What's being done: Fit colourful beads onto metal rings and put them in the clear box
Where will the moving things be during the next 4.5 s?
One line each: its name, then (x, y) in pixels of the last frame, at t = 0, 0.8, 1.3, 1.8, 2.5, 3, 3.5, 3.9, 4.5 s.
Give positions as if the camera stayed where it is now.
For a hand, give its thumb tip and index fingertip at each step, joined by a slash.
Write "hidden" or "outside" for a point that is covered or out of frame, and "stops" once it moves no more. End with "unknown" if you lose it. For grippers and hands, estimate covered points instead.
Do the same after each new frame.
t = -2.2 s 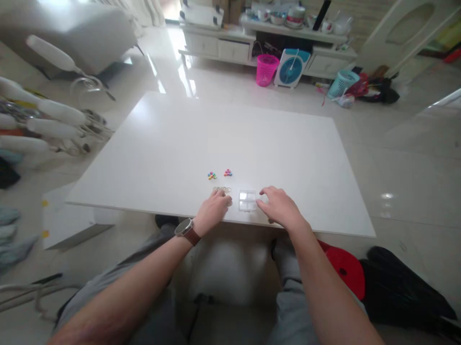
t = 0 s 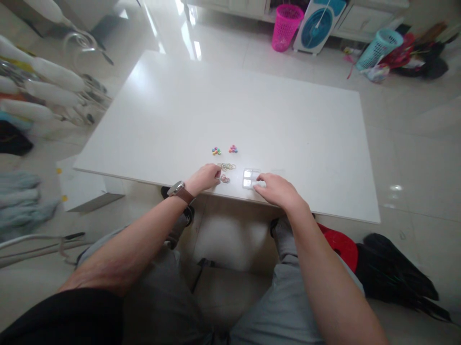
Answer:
clear compartment box: (251, 179) (251, 179) (246, 180) (241, 182) stops
small metal ring: (220, 178) (221, 178) (227, 178) (233, 179) (238, 176) stops
left hand: (217, 180)/(218, 180) (227, 178)/(218, 181) (230, 178)/(221, 181) (234, 180)/(230, 183) (238, 177)/(236, 182) (238, 176)/(237, 180) (238, 176)/(239, 178) stops
right hand: (256, 185)/(257, 182) (251, 190)/(252, 186) (239, 201)/(242, 196) (243, 185)/(245, 185) (241, 178)/(240, 182) stops

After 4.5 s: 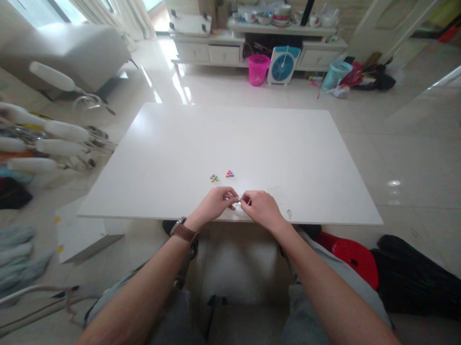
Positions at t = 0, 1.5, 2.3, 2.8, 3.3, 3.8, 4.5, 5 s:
small metal ring: (240, 199) (239, 197) (240, 198) (251, 197) (249, 201) (249, 201) hidden hidden
left hand: (241, 200)/(239, 201) (238, 198)/(241, 201) (240, 199)/(240, 203) (231, 194)/(233, 192) (222, 193)/(225, 193) (223, 194)/(225, 194) (221, 194)/(224, 194) (218, 191)/(221, 191)
right hand: (243, 201)/(243, 205) (240, 200)/(240, 203) (241, 199)/(241, 202) (254, 198)/(253, 200) (252, 202)/(252, 203) (253, 202)/(252, 202) (255, 206)/(251, 203) (231, 205)/(231, 204)

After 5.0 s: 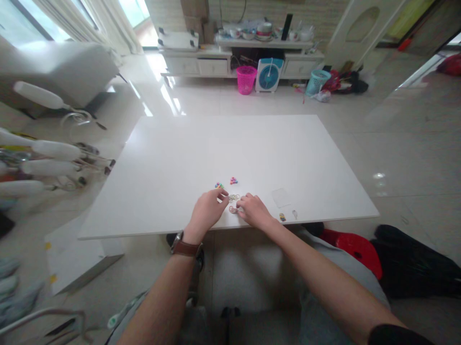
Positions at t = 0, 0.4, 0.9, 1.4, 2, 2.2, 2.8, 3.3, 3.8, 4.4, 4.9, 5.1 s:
small metal ring: (236, 208) (232, 204) (231, 202) (227, 196) (248, 195) (253, 198) (254, 203) hidden hidden hidden hidden hidden
copper-coloured metal ring: hidden hidden hidden hidden hidden hidden hidden (228, 210) (227, 211) (242, 201) (248, 198) (248, 197)
left hand: (228, 198)/(229, 198) (226, 197)/(228, 197) (222, 196)/(224, 196) (233, 199)/(233, 202) (252, 196)/(249, 201) (250, 196)/(248, 195) (237, 193)/(238, 192) (224, 205)/(226, 205) (226, 212)/(226, 212) (244, 202)/(241, 205) (249, 198)/(247, 198) (250, 197)/(248, 198)
right hand: (239, 211)/(239, 210) (231, 208)/(234, 210) (235, 204)/(233, 206) (227, 196)/(231, 192) (247, 199)/(248, 195) (254, 199)/(254, 198) (260, 203)/(255, 203) (259, 203)/(255, 203) (260, 204)/(255, 203) (255, 202)/(254, 206) (247, 200)/(245, 205) (246, 199)/(245, 204)

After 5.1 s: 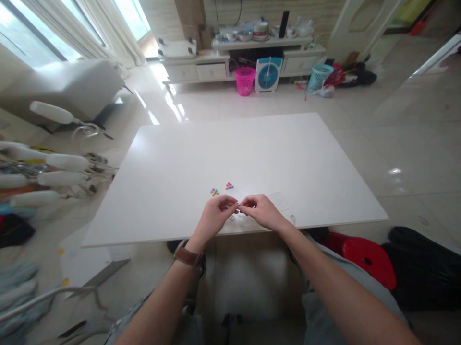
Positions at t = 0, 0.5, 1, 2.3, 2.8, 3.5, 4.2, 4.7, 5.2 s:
copper-coloured metal ring: (238, 205) (237, 206) (237, 201) (237, 203) (238, 206) (251, 211) stops
left hand: (241, 205)/(239, 206) (240, 205)/(239, 206) (238, 203)/(237, 204) (239, 203)/(236, 204) (239, 206)/(238, 207) (226, 201)/(228, 198) (221, 218)/(224, 218) (230, 220)/(232, 218) (232, 218)/(235, 218)
right hand: (237, 208)/(237, 212) (238, 207)/(237, 211) (238, 204)/(237, 209) (236, 206)/(237, 208) (237, 207)/(238, 210) (254, 211)/(255, 212) (250, 210)/(254, 210) (250, 211)/(253, 212) (255, 210)/(257, 212)

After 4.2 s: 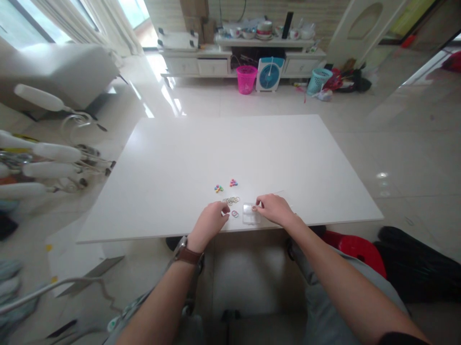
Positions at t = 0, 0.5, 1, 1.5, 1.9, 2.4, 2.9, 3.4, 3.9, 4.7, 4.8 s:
dark metal ring: (235, 214) (236, 214) (239, 213) (239, 213) (242, 210) (246, 206) (252, 201) (253, 201) (254, 208) hidden hidden
left hand: (227, 214)/(229, 214) (234, 217)/(235, 215) (236, 215)/(239, 214) (237, 215)/(241, 213) (238, 215)/(241, 215) (240, 211)/(239, 216) (256, 200)/(251, 205) (251, 201)/(250, 199) (242, 201)/(244, 199) (222, 207)/(225, 203) (224, 208)/(228, 200)

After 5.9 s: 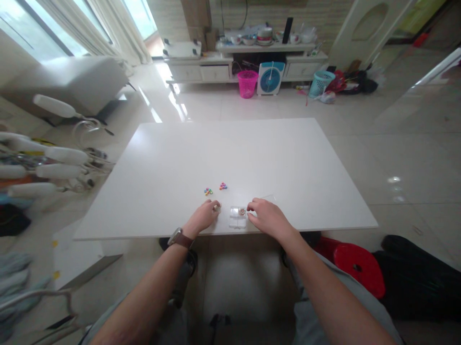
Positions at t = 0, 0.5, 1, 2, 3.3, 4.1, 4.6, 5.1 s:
gold metal ring: hidden hidden hidden (232, 201) (232, 203) (239, 214) (231, 219) hidden
left hand: (217, 212)/(221, 209) (214, 209)/(216, 210) (214, 205)/(216, 208) (234, 203)/(234, 205) (234, 203)/(234, 209) (209, 201)/(213, 201) (204, 202)/(208, 202) (209, 209)/(213, 208)
right hand: (248, 212)/(249, 214) (249, 213)/(249, 214) (249, 213)/(249, 214) (233, 203)/(233, 203) (232, 203)/(232, 202) (245, 213)/(241, 215) (236, 219)/(231, 222) (237, 221)/(236, 223)

